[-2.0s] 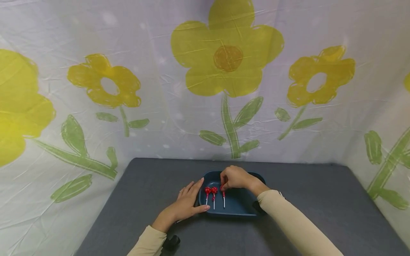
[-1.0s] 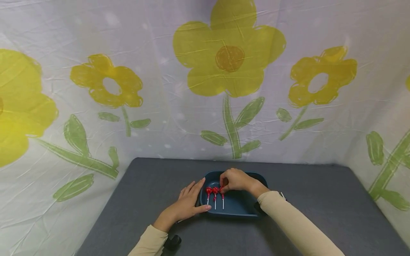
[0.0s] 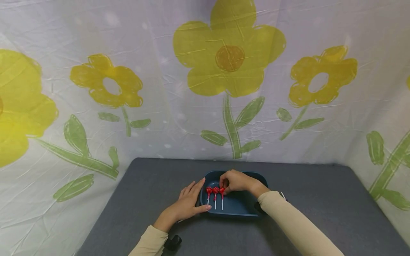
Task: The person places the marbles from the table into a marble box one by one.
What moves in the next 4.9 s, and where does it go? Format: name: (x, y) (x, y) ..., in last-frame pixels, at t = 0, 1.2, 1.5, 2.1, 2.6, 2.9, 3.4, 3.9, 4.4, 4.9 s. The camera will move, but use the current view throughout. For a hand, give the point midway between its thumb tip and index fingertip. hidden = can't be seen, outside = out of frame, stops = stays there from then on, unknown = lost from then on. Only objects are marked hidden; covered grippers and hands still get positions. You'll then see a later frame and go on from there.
purple lollipop: hidden hidden (288, 204) (288, 204) (290, 207) (290, 209) (290, 209) (290, 211) (290, 211) (286, 214)
right hand: (218, 191) (227, 182) (238, 178) (268, 187) (282, 204) (284, 208) (285, 209) (284, 209) stops

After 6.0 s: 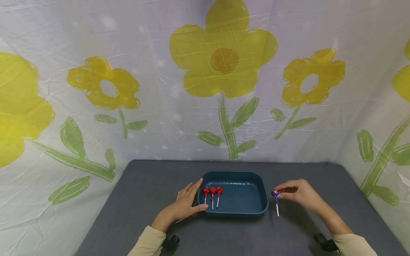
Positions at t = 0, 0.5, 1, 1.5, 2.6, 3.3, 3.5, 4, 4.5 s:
purple lollipop: (275, 196) (260, 188) (244, 181) (234, 181) (227, 189) (226, 191) stops
right hand: (272, 192) (256, 185) (240, 178) (231, 178) (225, 187) (223, 188) stops

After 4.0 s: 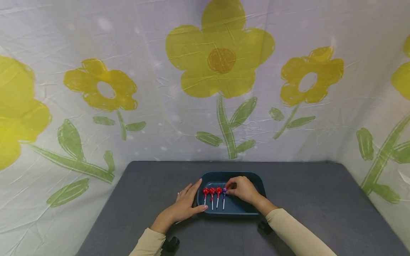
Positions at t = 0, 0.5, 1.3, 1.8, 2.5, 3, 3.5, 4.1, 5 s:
right hand: (221, 190) (222, 190) (224, 187) (229, 182) (255, 186) (257, 190) stops

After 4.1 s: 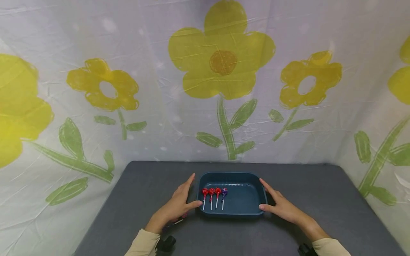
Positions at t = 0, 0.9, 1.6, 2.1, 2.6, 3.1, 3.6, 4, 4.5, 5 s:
purple lollipop: hidden (170, 226) (168, 226) (167, 225) (165, 222) (170, 213) (180, 204) (193, 193) (210, 183) (223, 180)
left hand: (194, 187) (166, 216) (166, 223) (165, 222) (163, 218) (168, 209) (178, 201) (190, 189) (207, 178) (221, 177)

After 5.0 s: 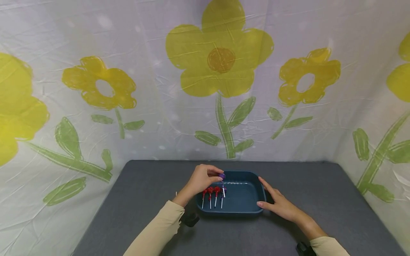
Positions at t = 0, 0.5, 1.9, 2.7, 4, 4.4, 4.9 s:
purple lollipop: (222, 179) (230, 182) (230, 191) (231, 192) (240, 193) (237, 193) (231, 192)
left hand: (219, 175) (227, 177) (228, 187) (228, 187) (239, 189) (237, 191) (230, 190)

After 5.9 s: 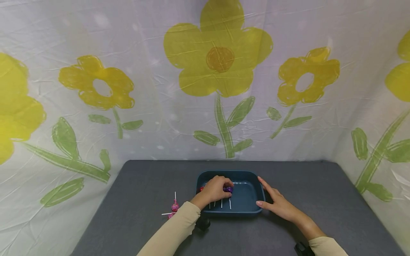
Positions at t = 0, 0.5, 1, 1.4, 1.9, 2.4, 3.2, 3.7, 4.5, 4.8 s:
left hand: (229, 190) (230, 192) (230, 192) (230, 192) (230, 191) (224, 184) (181, 195) (176, 203) (175, 199) (175, 198)

